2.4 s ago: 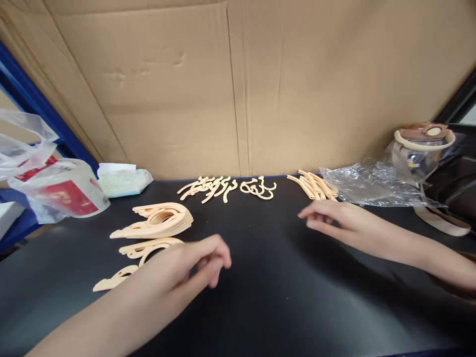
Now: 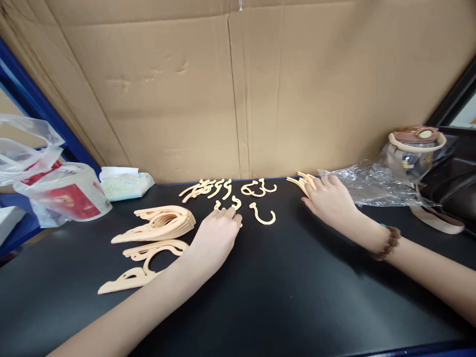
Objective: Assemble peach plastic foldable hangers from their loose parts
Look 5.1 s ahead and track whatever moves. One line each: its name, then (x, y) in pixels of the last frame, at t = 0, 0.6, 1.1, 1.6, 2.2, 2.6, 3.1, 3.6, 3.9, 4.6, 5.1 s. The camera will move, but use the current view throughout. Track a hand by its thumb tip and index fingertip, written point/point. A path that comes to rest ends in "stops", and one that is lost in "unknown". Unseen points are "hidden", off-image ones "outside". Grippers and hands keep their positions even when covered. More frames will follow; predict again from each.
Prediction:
peach plastic hanger hook: (261, 221) (261, 221) (261, 221) (261, 221) (271, 231) (270, 258) stops
flat peach notched hanger piece: (236, 206) (240, 206) (259, 229) (262, 239) (263, 259) (261, 261) stops
flat peach notched hanger piece: (217, 207) (225, 211) (258, 237) (263, 245) (258, 264) (253, 264) stops
curved peach slotted hanger arm: (297, 183) (297, 183) (295, 185) (289, 194) (269, 216) (270, 229) (265, 227) (265, 217) (267, 216) (266, 217) (250, 204)
curved peach slotted hanger arm: hidden hidden hidden (304, 196) (291, 234) (292, 239) (267, 222) (267, 224) (268, 225) (267, 223) (266, 212)
left hand: (236, 223)/(236, 228) (260, 235)/(256, 215) (249, 221)/(261, 212) (243, 231)/(261, 228) (266, 242)/(271, 237) (255, 231)/(266, 221) (251, 227)/(258, 218) (250, 227)/(249, 223) (250, 226)/(254, 222) (245, 218)/(246, 219) (241, 204)/(243, 201)
right hand: (304, 194)/(309, 190) (309, 197)/(313, 199) (306, 199)/(311, 196) (301, 205)/(309, 207) (286, 247)/(298, 248) (286, 249)/(285, 242) (291, 234)/(266, 224) (287, 227)/(276, 212) (285, 226)/(278, 215) (285, 222)/(277, 212) (287, 217)/(281, 211)

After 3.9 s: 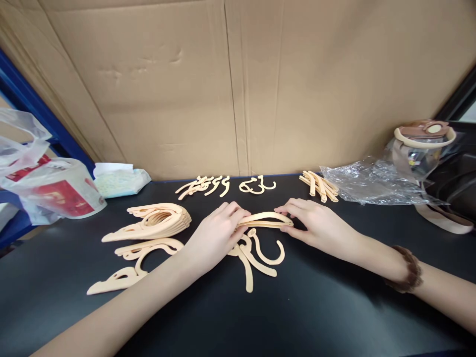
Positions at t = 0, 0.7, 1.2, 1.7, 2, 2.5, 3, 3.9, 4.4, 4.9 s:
curved peach slotted hanger arm: (264, 215) (263, 216) (247, 202) (259, 208) (259, 208) (259, 208) (260, 210) stops
curved peach slotted hanger arm: (266, 224) (264, 223) (264, 211) (271, 225) (256, 212) (257, 215) (263, 217) (262, 218) stops
left hand: (246, 226)/(251, 221) (241, 217)/(243, 218) (237, 203)/(239, 200) (255, 242)/(276, 233) (270, 260)/(291, 254) (244, 214)/(245, 215) (245, 213)/(251, 210) (240, 218)/(241, 218) (231, 211)/(232, 197) (238, 234)/(244, 232)
right hand: (283, 225)/(276, 214) (283, 222)/(275, 211) (285, 217)/(280, 210) (281, 249)/(266, 218) (288, 237)/(262, 231) (280, 226)/(273, 230) (280, 226)/(283, 227) (281, 220)/(275, 212) unknown

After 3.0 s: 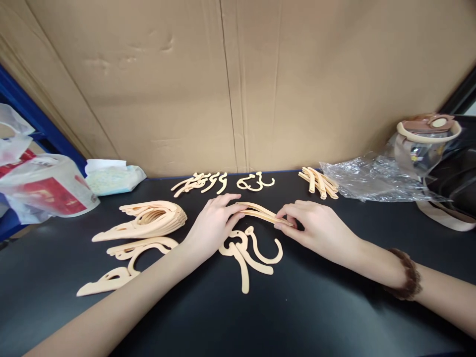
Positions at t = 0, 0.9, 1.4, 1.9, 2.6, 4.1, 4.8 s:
peach plastic hanger hook: (264, 260) (264, 260) (264, 260) (264, 260) (261, 257) (290, 205) (287, 197)
flat peach notched hanger piece: (251, 262) (251, 262) (251, 262) (251, 262) (228, 196) (261, 257) (261, 257)
curved peach slotted hanger arm: (257, 207) (257, 211) (255, 210) (255, 210) (255, 210) (255, 210) (248, 214)
left hand: (242, 211)/(248, 207) (237, 216)/(238, 215) (226, 209)/(227, 194) (234, 232)/(241, 231) (235, 216)/(240, 222) (232, 219)/(233, 215) (229, 201)/(230, 200)
right hand: (278, 224)/(281, 224) (279, 218)/(273, 210) unknown

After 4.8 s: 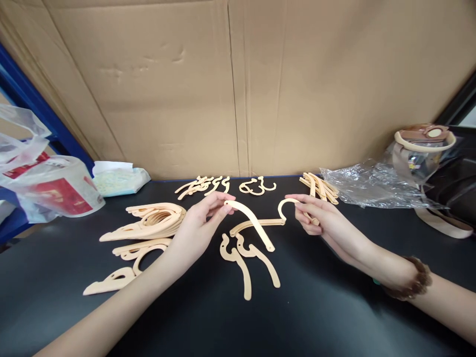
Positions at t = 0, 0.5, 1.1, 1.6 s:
peach plastic hanger hook: (289, 201) (286, 201) (291, 209) (283, 223)
curved peach slotted hanger arm: (252, 217) (203, 243) (251, 248) (261, 265)
left hand: (234, 204)/(235, 203) (228, 202)/(234, 197) (261, 250)/(262, 247) (272, 271)/(266, 278)
right hand: (294, 202)/(287, 200) (292, 204)/(283, 217) (284, 221)/(280, 219) (278, 234)/(272, 230)

